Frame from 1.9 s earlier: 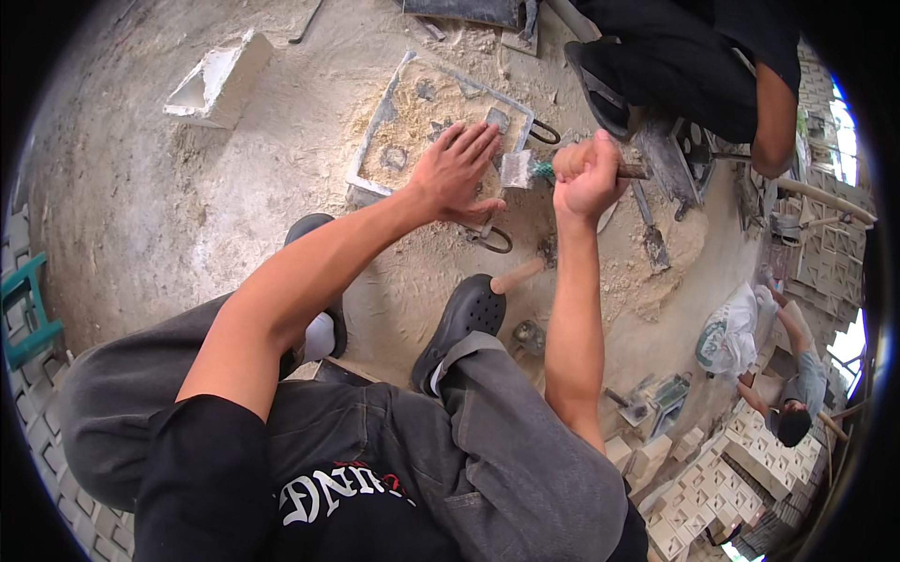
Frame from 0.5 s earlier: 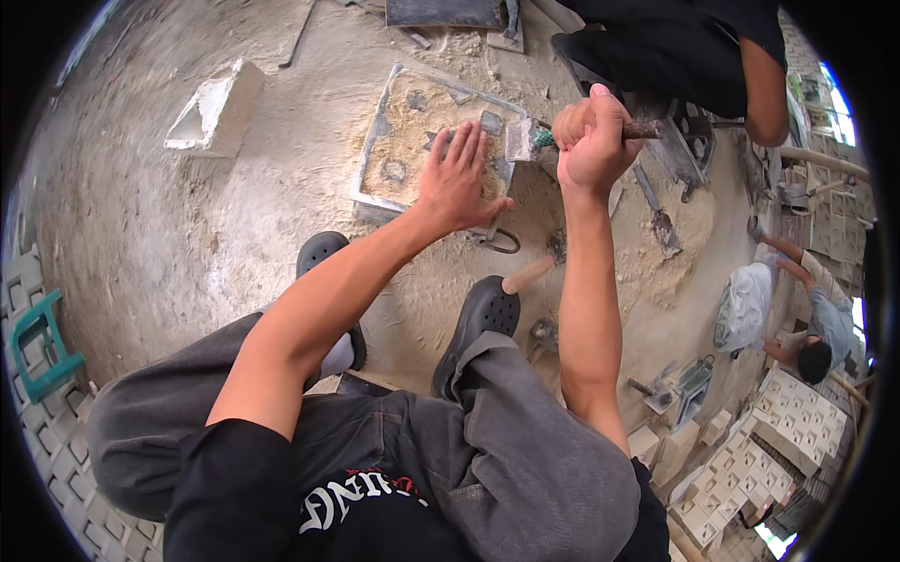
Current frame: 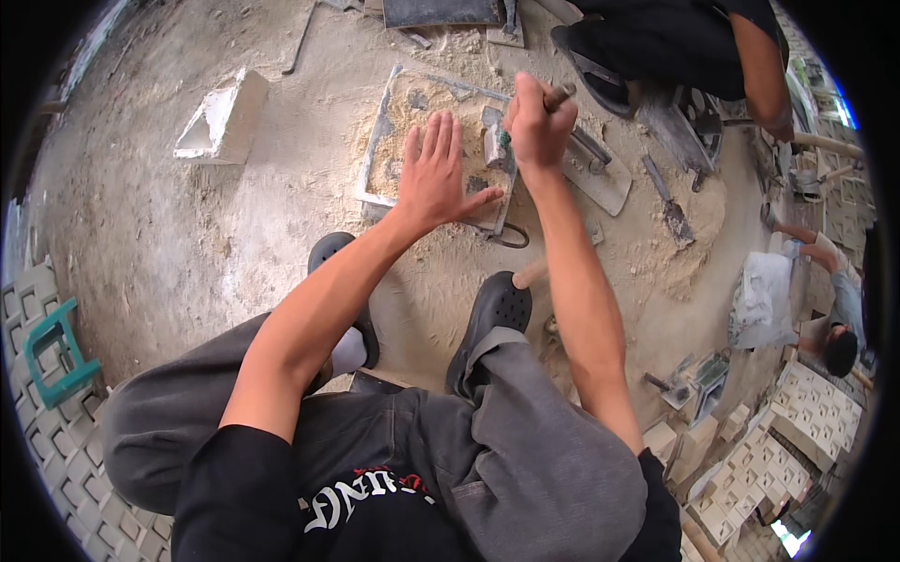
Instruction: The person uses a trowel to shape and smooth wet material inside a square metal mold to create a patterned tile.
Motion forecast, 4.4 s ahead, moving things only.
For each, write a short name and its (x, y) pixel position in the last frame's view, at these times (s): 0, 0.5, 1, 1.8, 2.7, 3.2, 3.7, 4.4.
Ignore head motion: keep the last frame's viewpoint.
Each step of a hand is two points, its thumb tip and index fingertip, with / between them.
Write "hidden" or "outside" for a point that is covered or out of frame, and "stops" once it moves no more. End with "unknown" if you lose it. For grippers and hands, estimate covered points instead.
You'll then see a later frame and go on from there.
green-handled metal spatula: (509, 135) (511, 146) (517, 126) (489, 156) (498, 167) (583, 281) (547, 329) (536, 303)
left hand: (501, 196)/(454, 119) (489, 198)/(457, 108) (456, 220)/(412, 132) (423, 242)/(382, 177) (475, 238)/(442, 168) (471, 222)/(442, 151) (443, 235)/(432, 168) (347, 160)/(379, 103)
right hand: (522, 71)/(519, 115) (542, 91)/(532, 135) (503, 88)/(499, 127) (479, 95)/(484, 137) (553, 106)/(542, 155) (649, 264)/(630, 293) (598, 314)/(585, 335) (559, 268)/(552, 279)

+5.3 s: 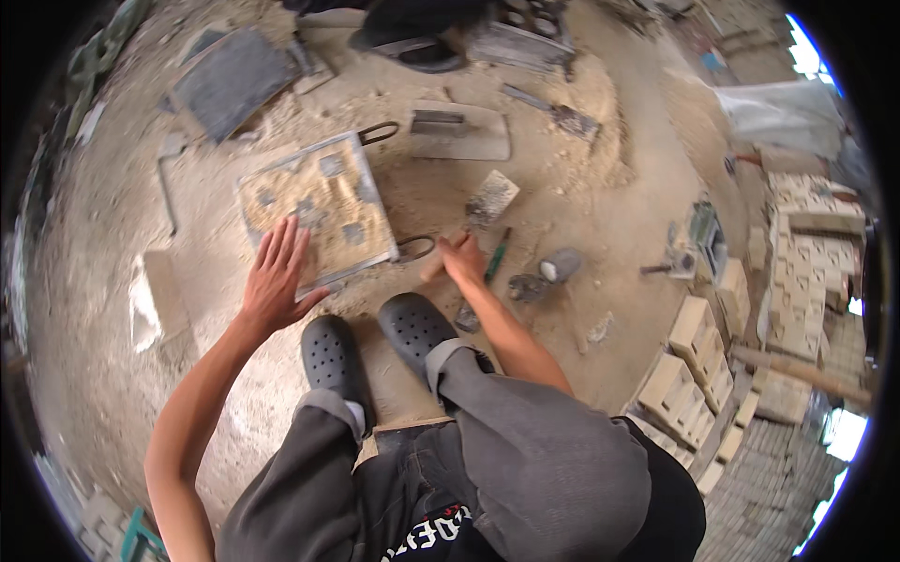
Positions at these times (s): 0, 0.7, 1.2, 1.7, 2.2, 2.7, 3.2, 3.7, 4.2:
wooden-handled trowel: (471, 225) (581, 183) (579, 187) (484, 205) (347, 216) (448, 200) (530, 215) stops
right hand: (442, 235)/(465, 241) (579, 170)/(577, 177) (579, 194)/(583, 195) (502, 232)/(506, 207) (401, 239)/(382, 213) (462, 233)/(474, 202) (529, 226)/(544, 217) (499, 274)/(495, 264) (501, 280)/(494, 275)

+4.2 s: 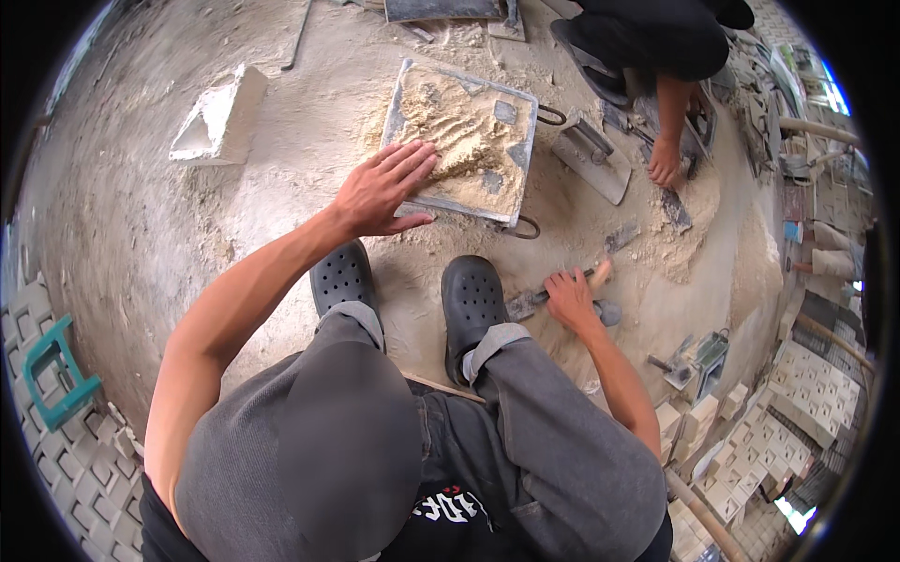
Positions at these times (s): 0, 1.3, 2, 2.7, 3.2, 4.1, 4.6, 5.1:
green-handled metal spatula: (541, 296) (466, 192) (444, 204) (492, 166) (527, 167) (536, 174) (533, 136) (472, 154)
left hand: (432, 218)/(436, 152) (431, 216)/(363, 149) (414, 217)/(363, 150) (444, 235)/(423, 170) (461, 202)/(423, 122) (476, 202)/(444, 125) (501, 204)/(478, 133) (432, 218)/(385, 132)
right hand: (553, 295)/(550, 287) (472, 220)/(476, 201) (454, 222)/(449, 198) (505, 190)/(501, 165) (529, 198)/(529, 171) (540, 197)/(541, 179) (546, 158)/(548, 135) (507, 155)/(499, 145)

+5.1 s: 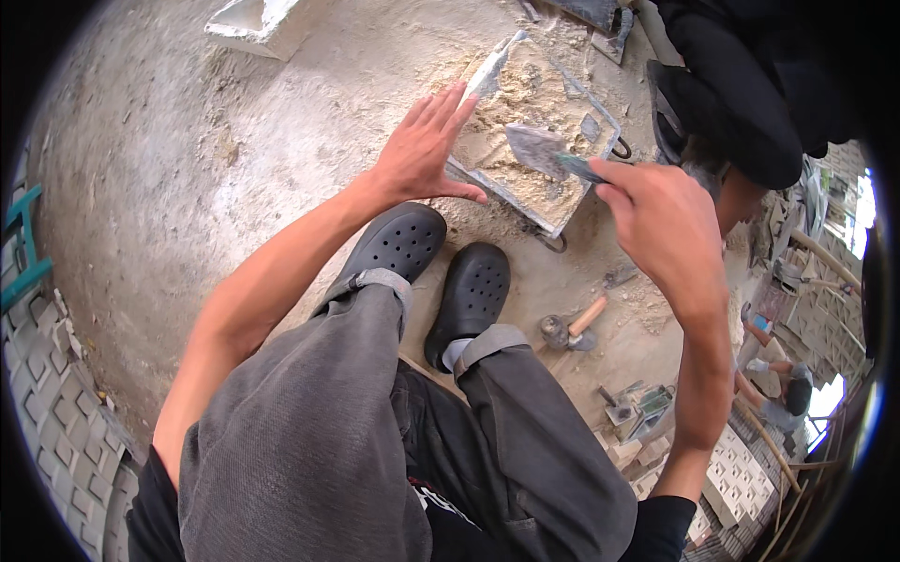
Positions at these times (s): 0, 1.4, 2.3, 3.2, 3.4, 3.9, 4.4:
green-handled metal spatula: (570, 163) (524, 148) (515, 150) (521, 150) (546, 135) (541, 152) (521, 145)
left hand: (483, 198)/(474, 92) (479, 184)/(470, 74) (482, 185)/(472, 74) (477, 186)/(473, 71) (477, 191)/(488, 81) (483, 198)/(492, 97) (489, 183)/(465, 80)
right hand: (607, 185)/(602, 170) (572, 99)/(569, 162) (555, 102)/(563, 162) (567, 100)/(564, 165) (587, 93)/(569, 151) (589, 112)/(569, 171) (554, 105)/(542, 167)

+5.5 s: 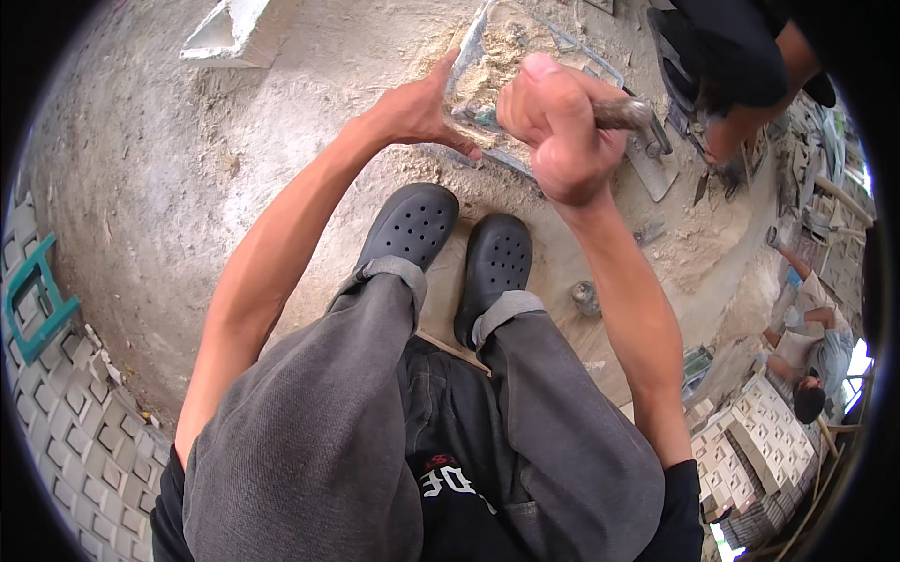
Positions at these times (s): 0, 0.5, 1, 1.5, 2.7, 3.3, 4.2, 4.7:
green-handled metal spatula: (503, 119) (554, 124) (501, 132) (519, 102) (587, 119) (569, 118) (676, 153) (644, 86)
left hand: (473, 160)/(449, 51) (501, 157)/(453, 43) (484, 162)/(440, 54) (478, 162)/(446, 53) (489, 145)/(453, 34) (484, 184)/(462, 85) (531, 207)/(519, 117) (548, 175)/(535, 95)
right hand: (523, 61)/(532, 136) (630, 74)/(625, 138) (535, 75)/(546, 140) (591, 36)/(591, 112) (658, 69)/(648, 131) (604, 60)/(589, 123) (642, 91)/(618, 144) (681, 38)/(659, 79)

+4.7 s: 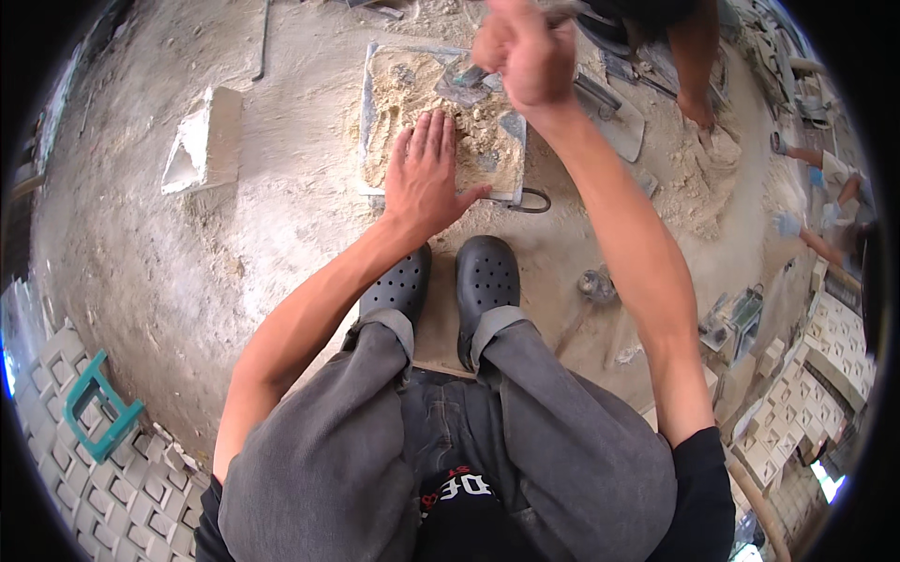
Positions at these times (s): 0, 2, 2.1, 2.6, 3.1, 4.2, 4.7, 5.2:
green-handled metal spatula: (478, 73) (609, 202) (595, 212) (537, 236) (539, 249) stops
wooden-handled trowel: (644, 190) (644, 190) (644, 190) (644, 190) (639, 215) (447, 147) (469, 169) (412, 119)
left hand: (492, 187)/(449, 119) (528, 170)/(486, 86) (535, 162)/(495, 80) (536, 140)/(501, 67) (528, 159)/(489, 87) (443, 188)/(382, 107) (451, 163)/(400, 101) (379, 89)/(365, 66)
right hand: outside/(515, 50) (660, 212)/(647, 227) (630, 230)/(624, 236) (543, 266)/(519, 265) (614, 221)/(635, 216) (492, 171)/(473, 147) (510, 179)/(509, 153) (450, 130)/(458, 107)

